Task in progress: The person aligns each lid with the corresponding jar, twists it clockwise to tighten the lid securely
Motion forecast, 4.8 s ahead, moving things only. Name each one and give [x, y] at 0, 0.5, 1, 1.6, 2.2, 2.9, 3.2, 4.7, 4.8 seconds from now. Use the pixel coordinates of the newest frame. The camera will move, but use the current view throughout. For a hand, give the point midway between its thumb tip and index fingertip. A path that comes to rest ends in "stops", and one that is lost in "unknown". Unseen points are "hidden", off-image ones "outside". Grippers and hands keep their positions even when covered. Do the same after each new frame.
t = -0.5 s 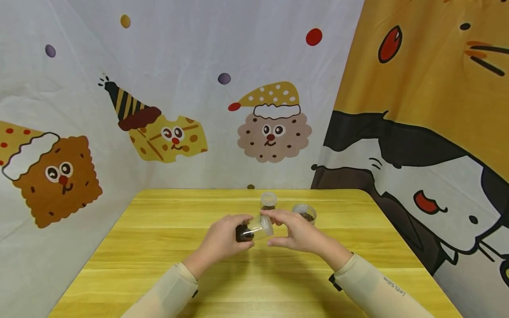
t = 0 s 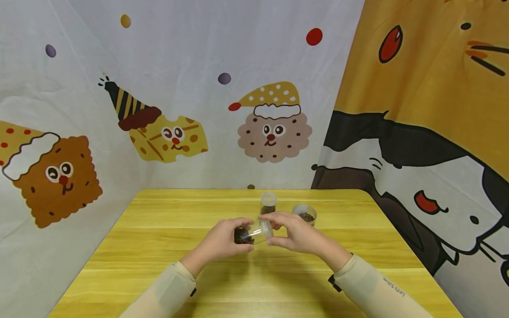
small clear lidded jar with dark contents: [253, 232] [254, 231] [252, 234] [255, 233] [257, 234] [253, 234] [251, 234] [238, 218] [239, 219]
left hand: [255, 235] [255, 233] [255, 237] [255, 235] [257, 237] [257, 240] [255, 238] [244, 220] [244, 220]

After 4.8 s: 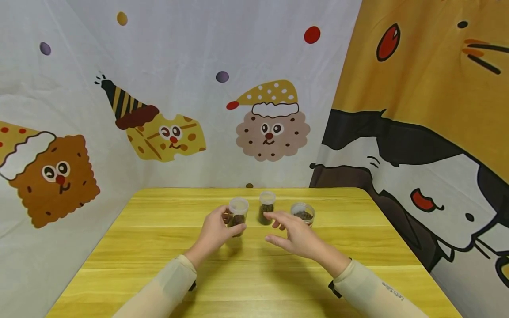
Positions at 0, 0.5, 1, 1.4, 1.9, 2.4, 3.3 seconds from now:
left hand: [242, 219] [241, 216] [240, 213] [239, 213] [239, 215] [239, 212] [227, 221]
right hand: [267, 228] [267, 228] [263, 229] [262, 234] [261, 237] [262, 238] [271, 235]

